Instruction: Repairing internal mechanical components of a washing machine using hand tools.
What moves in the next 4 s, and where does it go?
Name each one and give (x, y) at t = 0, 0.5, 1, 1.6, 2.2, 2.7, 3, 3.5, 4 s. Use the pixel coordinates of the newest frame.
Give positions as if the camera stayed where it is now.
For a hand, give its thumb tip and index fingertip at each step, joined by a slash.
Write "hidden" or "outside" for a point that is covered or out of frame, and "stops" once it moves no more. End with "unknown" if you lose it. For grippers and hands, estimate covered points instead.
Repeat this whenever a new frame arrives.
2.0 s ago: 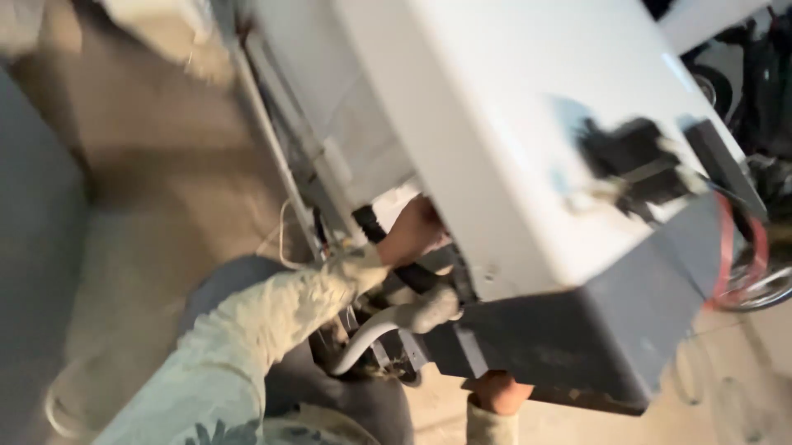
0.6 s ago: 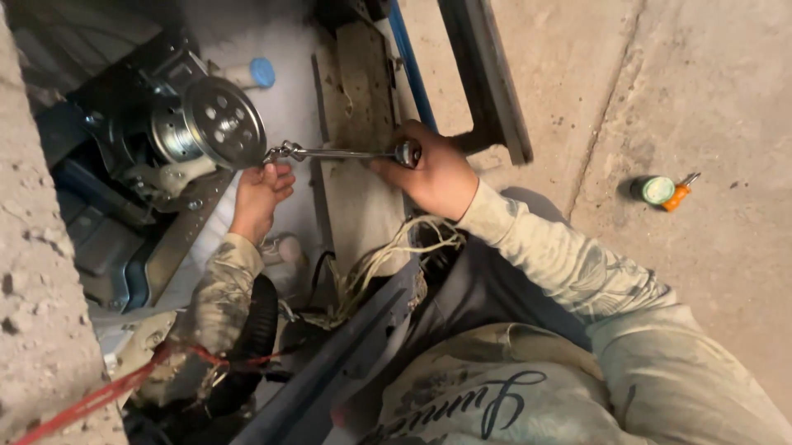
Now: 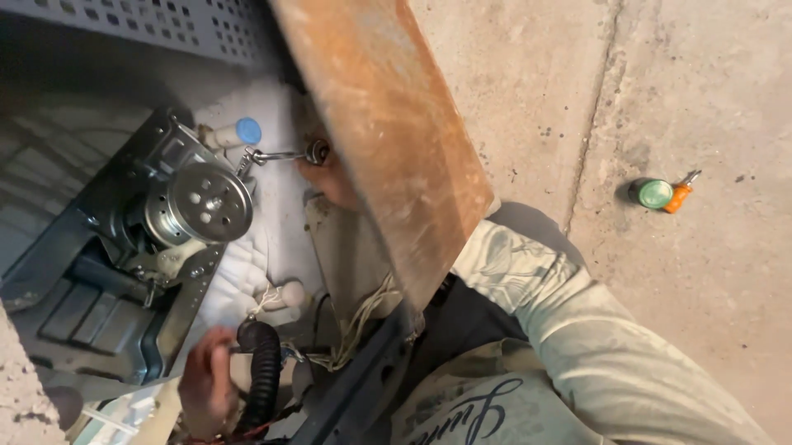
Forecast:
ratchet wrench with orange-black handle and socket extension: (309, 153) hidden hidden (287, 128) (269, 147) (274, 162) (273, 148) (278, 148) (316, 165)
right hand: (306, 159)/(325, 149) (337, 119)/(356, 110) (304, 97)/(327, 85) (268, 149)/(284, 121) (241, 159)/(237, 124) (256, 171)/(259, 146) (256, 151)/(266, 137) (254, 170)/(241, 111) (286, 155)/(289, 128)

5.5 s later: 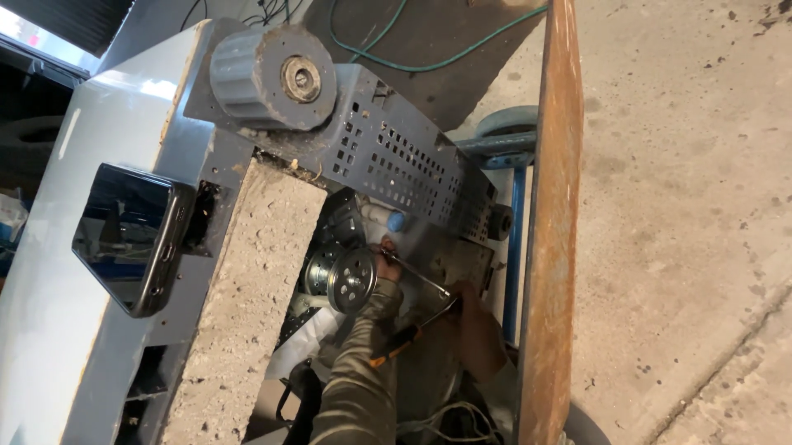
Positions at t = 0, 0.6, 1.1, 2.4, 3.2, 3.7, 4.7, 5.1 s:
ratchet wrench with orange-black handle and socket extension: (444, 300) (428, 283) (416, 279) (420, 303) (426, 262) (430, 305) (415, 281) (450, 291)
left hand: (376, 238)/(379, 244) (375, 237)/(380, 243) (348, 251)/(353, 257) (330, 267)/(335, 272) (317, 286)/(324, 290) (337, 279)/(344, 283) (336, 286)/(343, 289) (355, 270)/(362, 272)
right hand: (442, 317)/(454, 291) (442, 299)/(448, 288) (425, 287)/(423, 274) (412, 311)/(427, 303) (442, 231)/(443, 235) (413, 356)/(411, 324) (411, 285)/(414, 272) (428, 375)/(424, 340)

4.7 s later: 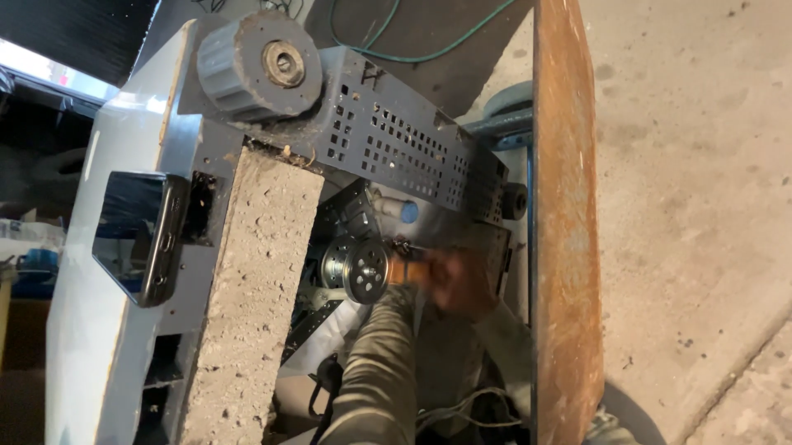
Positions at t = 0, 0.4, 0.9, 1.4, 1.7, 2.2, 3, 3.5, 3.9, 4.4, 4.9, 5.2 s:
ratchet wrench with orange-black handle and socket extension: (421, 271) (458, 278) (428, 232) (462, 245) (465, 262) (463, 273) (457, 267) (451, 268) (455, 265) stops
left hand: (345, 283)/(352, 285) (364, 266)/(371, 268) (393, 220)/(399, 220) (392, 227)/(397, 227) (388, 233)/(394, 232) (387, 233)/(392, 237) (390, 220)/(396, 222) (383, 217)/(391, 220) (361, 244)/(371, 247) (363, 265)/(374, 270) (367, 277)/(379, 284) (363, 275)/(376, 282)
right hand: (414, 274)/(417, 262) (441, 363)/(433, 329) (401, 250)/(422, 241) (447, 315)/(453, 284) (444, 326)/(446, 304) (473, 324)/(459, 294) (438, 311)/(460, 263) (443, 332)/(454, 271) (446, 315)/(451, 278) (441, 303)/(458, 270) (439, 288)/(464, 254) (434, 295)/(465, 252)

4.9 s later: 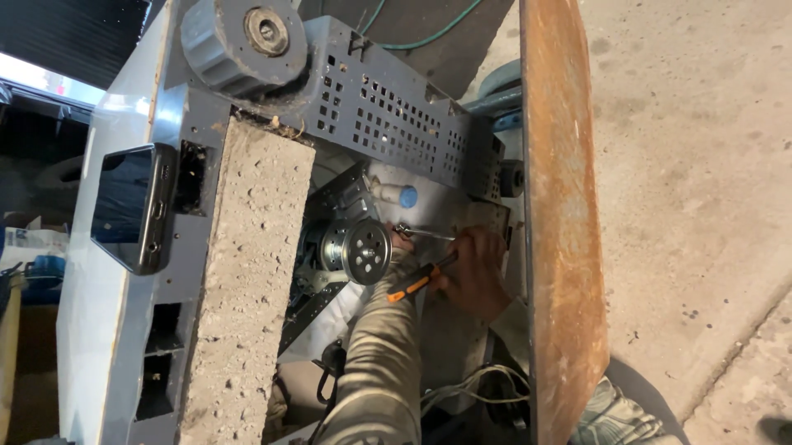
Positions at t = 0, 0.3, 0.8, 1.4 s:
ratchet wrench with orange-black handle and socket extension: (449, 252) (451, 254) (453, 255) (473, 292)
left hand: (359, 272)/(372, 278) (355, 270)/(368, 277) (398, 232)/(412, 240) (403, 243)/(415, 250)
right hand: (429, 281)/(453, 245) (424, 288)/(454, 243) (422, 296)/(463, 235) (503, 345)/(496, 323)

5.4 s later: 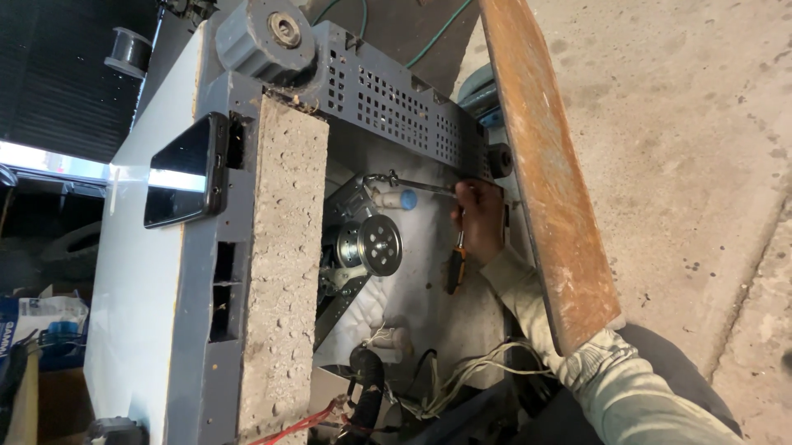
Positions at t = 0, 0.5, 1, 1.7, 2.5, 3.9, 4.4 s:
ratchet wrench with orange-black handle and socket extension: (459, 204) (453, 199) (447, 212) (437, 219) (440, 224) (437, 213) (452, 224)
right hand: (458, 184)/(453, 193) (470, 169)/(463, 177) (448, 190)/(451, 197) (440, 192)/(438, 200) (428, 252)/(415, 233) (422, 214)/(436, 206) (453, 196)/(465, 184)

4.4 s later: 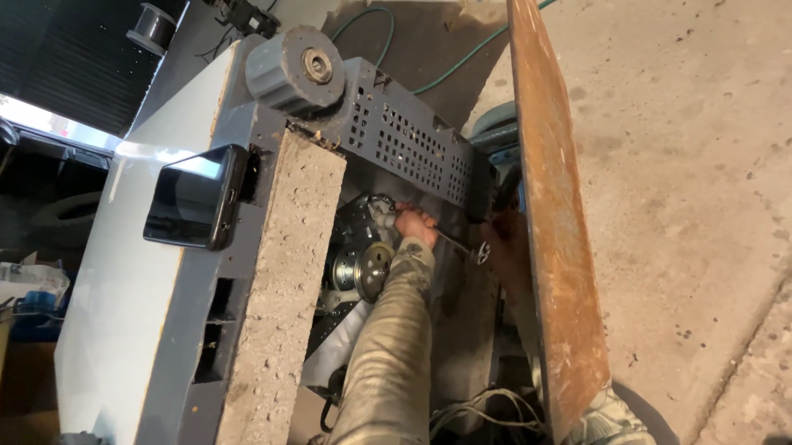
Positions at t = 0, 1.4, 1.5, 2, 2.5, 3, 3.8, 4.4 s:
ratchet wrench with orange-black handle and socket extension: (478, 252) (461, 257) (437, 245) (469, 254) (450, 219) (456, 218) (471, 246) (465, 260)
left hand: (411, 206)/(404, 202) (409, 204)/(410, 200) (409, 205)/(411, 202) (402, 204)/(409, 208) (411, 207)/(413, 203) (407, 209)/(411, 204) (399, 196)/(408, 202) (408, 209)/(412, 208)
right hand: (486, 226)/(500, 215) (404, 293)/(409, 281) (416, 262)/(424, 249) (488, 176)/(491, 171) (443, 208)/(446, 196) (446, 219)/(458, 205) (488, 182)/(503, 169) (473, 182)/(484, 169)

